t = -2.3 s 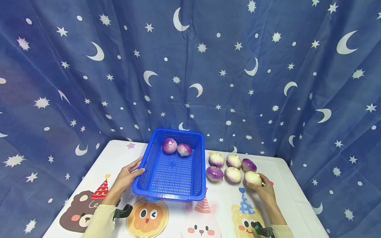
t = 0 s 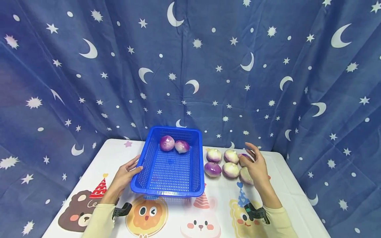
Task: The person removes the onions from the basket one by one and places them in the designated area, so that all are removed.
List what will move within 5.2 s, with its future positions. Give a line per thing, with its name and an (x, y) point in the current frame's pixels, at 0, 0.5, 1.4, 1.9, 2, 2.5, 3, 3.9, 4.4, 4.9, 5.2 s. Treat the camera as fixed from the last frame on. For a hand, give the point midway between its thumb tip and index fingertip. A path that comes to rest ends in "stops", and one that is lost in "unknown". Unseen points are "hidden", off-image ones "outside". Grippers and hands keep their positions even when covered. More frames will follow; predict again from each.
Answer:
right hand: (241, 148) (225, 147) (190, 145) (183, 141) (182, 141) (180, 141) (180, 142) (180, 149) (178, 142) stops

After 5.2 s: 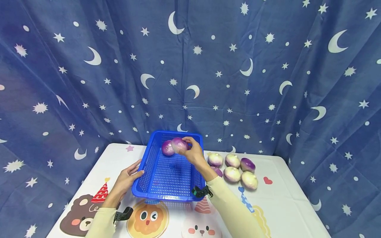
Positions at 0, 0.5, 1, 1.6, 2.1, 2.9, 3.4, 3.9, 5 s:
oval purple onion: (180, 145) (186, 150) (200, 157) (218, 169) (219, 182) (218, 187) stops
right hand: (179, 146) (186, 151) (200, 158) (218, 171) (219, 182) (219, 189) (223, 187) (226, 175) (199, 152)

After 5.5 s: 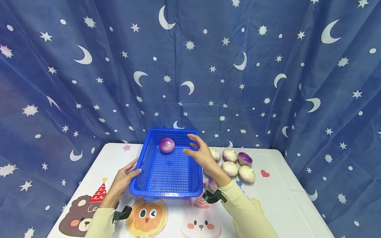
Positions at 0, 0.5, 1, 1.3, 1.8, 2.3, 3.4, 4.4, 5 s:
round purple onion: (167, 145) (167, 145) (167, 145) (167, 145) (167, 145) (166, 145) (160, 147) (159, 153) (157, 146)
right hand: (185, 143) (176, 138) (172, 136) (171, 137) (169, 141) (170, 144) (163, 148) (160, 151) (161, 144)

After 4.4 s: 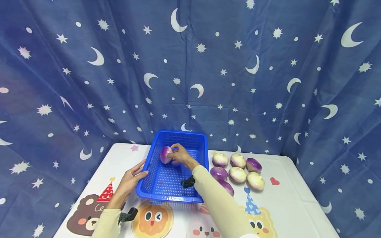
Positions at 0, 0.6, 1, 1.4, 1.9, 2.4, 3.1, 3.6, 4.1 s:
round purple onion: (166, 155) (165, 148) (166, 149) (173, 150) (187, 154) (203, 158) (224, 166) (237, 176) (243, 186)
right hand: (168, 153) (169, 147) (170, 147) (177, 149) (191, 153) (208, 157) (230, 167) (240, 176) (244, 186)

